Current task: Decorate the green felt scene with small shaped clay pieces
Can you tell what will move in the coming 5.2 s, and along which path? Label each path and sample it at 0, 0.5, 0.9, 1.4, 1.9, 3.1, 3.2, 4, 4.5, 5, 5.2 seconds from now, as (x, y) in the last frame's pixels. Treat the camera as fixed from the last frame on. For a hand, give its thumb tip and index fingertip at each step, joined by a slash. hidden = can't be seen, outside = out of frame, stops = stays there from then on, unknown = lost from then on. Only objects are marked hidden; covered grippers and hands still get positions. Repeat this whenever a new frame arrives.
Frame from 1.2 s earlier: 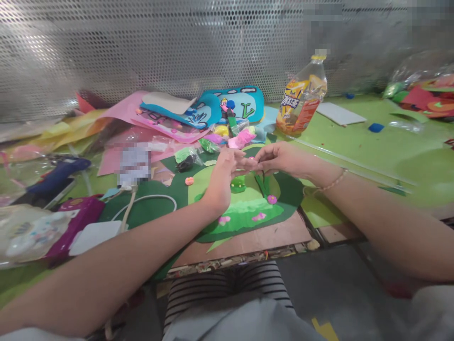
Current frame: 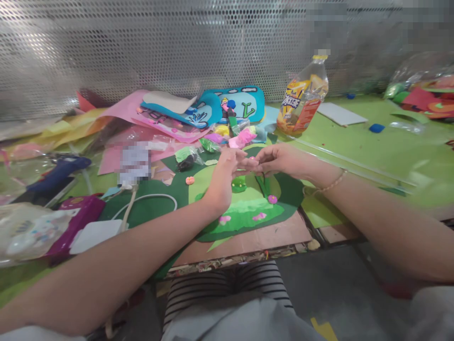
left hand: (234, 149)/(245, 158) (234, 151)/(246, 160) (235, 152)/(247, 160) (237, 153)/(248, 162) (259, 173)/(259, 184) (263, 190)/(258, 194) (262, 189)/(257, 194) (254, 182)/(253, 192) (252, 181)/(252, 189) (256, 187)/(259, 188) (258, 189)/(260, 191)
right hand: (254, 173)/(255, 168) (254, 171)/(255, 169) (254, 172)/(255, 169) (256, 172)/(256, 170) (257, 172)/(255, 171) (264, 174)/(259, 175) (264, 174)/(258, 174) (265, 175)/(263, 178) (264, 175)/(265, 179) (265, 162)/(262, 163) (264, 161)/(259, 162)

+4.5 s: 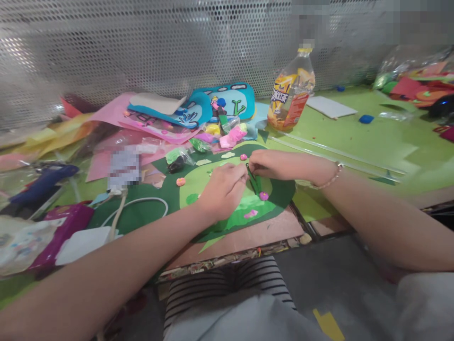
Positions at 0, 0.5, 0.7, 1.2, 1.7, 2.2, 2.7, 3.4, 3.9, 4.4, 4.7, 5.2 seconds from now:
left hand: (242, 180)/(243, 188) (247, 185)/(250, 185) (249, 187)/(251, 188) (248, 187)/(249, 188) (247, 191)/(250, 189) (247, 187)/(249, 186) (245, 178)/(245, 185) (260, 190)/(256, 193) (264, 198)/(261, 198) (275, 237)/(277, 231) (277, 235)/(276, 231) (276, 229)/(273, 224)
right hand: (256, 173)/(256, 176) (256, 159)/(253, 160) (255, 158)/(250, 159) (253, 155)/(249, 158) (249, 160)/(249, 163) (249, 159)/(254, 158) (247, 157)/(253, 155) (249, 157)/(254, 154) (249, 155)/(250, 150) (249, 156)/(247, 152) (246, 158)/(253, 154) (247, 155)/(247, 152)

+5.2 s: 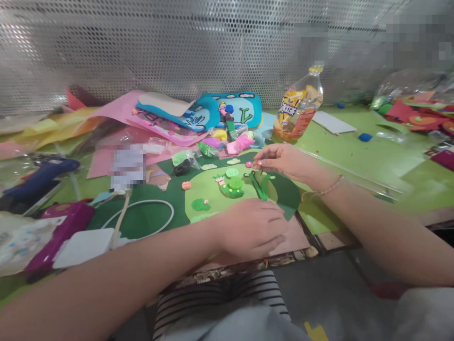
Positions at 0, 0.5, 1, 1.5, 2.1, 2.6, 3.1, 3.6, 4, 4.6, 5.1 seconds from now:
left hand: (287, 241)/(281, 235) (283, 229)/(279, 225) (282, 239)/(281, 232) (281, 241)/(282, 233) (283, 239)/(282, 232) (283, 234)/(279, 228) (254, 201)/(256, 204) (253, 200)/(258, 204) (253, 203)/(259, 200) (254, 203)/(259, 203) (253, 204)/(262, 199)
right hand: (257, 164)/(257, 161) (255, 167)/(254, 164) (258, 173)/(258, 173) (258, 181)/(256, 180) (258, 181)/(256, 181) (259, 181)/(257, 180) (259, 180)/(258, 180) (258, 179)/(259, 179) (260, 178)/(259, 178) (265, 176)/(261, 176) (266, 173)/(262, 175)

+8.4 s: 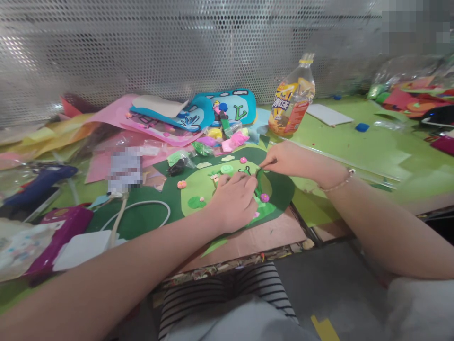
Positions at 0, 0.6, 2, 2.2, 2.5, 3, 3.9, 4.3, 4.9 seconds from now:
right hand: (268, 165)/(261, 171) (268, 166)/(256, 169) (273, 172)/(254, 170) (273, 171)/(254, 170) (272, 172)/(252, 172) (275, 170)/(256, 171) (270, 166)/(253, 169) (257, 165)/(253, 164) (258, 166)/(255, 168)

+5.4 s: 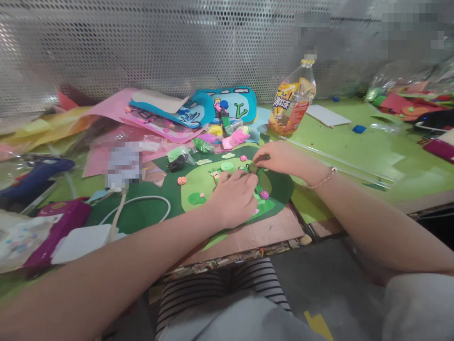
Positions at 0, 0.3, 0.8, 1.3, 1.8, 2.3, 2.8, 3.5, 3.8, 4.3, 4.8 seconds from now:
left hand: (252, 195)/(255, 191) (252, 194)/(256, 188) (252, 195)/(256, 190) (251, 195)/(256, 190) (251, 195)/(256, 187) (252, 197)/(257, 186) (252, 193)/(253, 175) (256, 194)/(257, 181) (257, 195)/(258, 186) (256, 193)/(256, 178) (258, 195)/(256, 180)
right hand: (259, 163)/(254, 164) (257, 166)/(253, 163) (256, 163)/(249, 154) (256, 165)/(247, 153) (255, 166)/(247, 153) (254, 165)/(247, 152) (252, 167)/(245, 152) (252, 171)/(245, 153) (252, 170)/(245, 153) (266, 149)/(261, 148) (262, 157)/(256, 149)

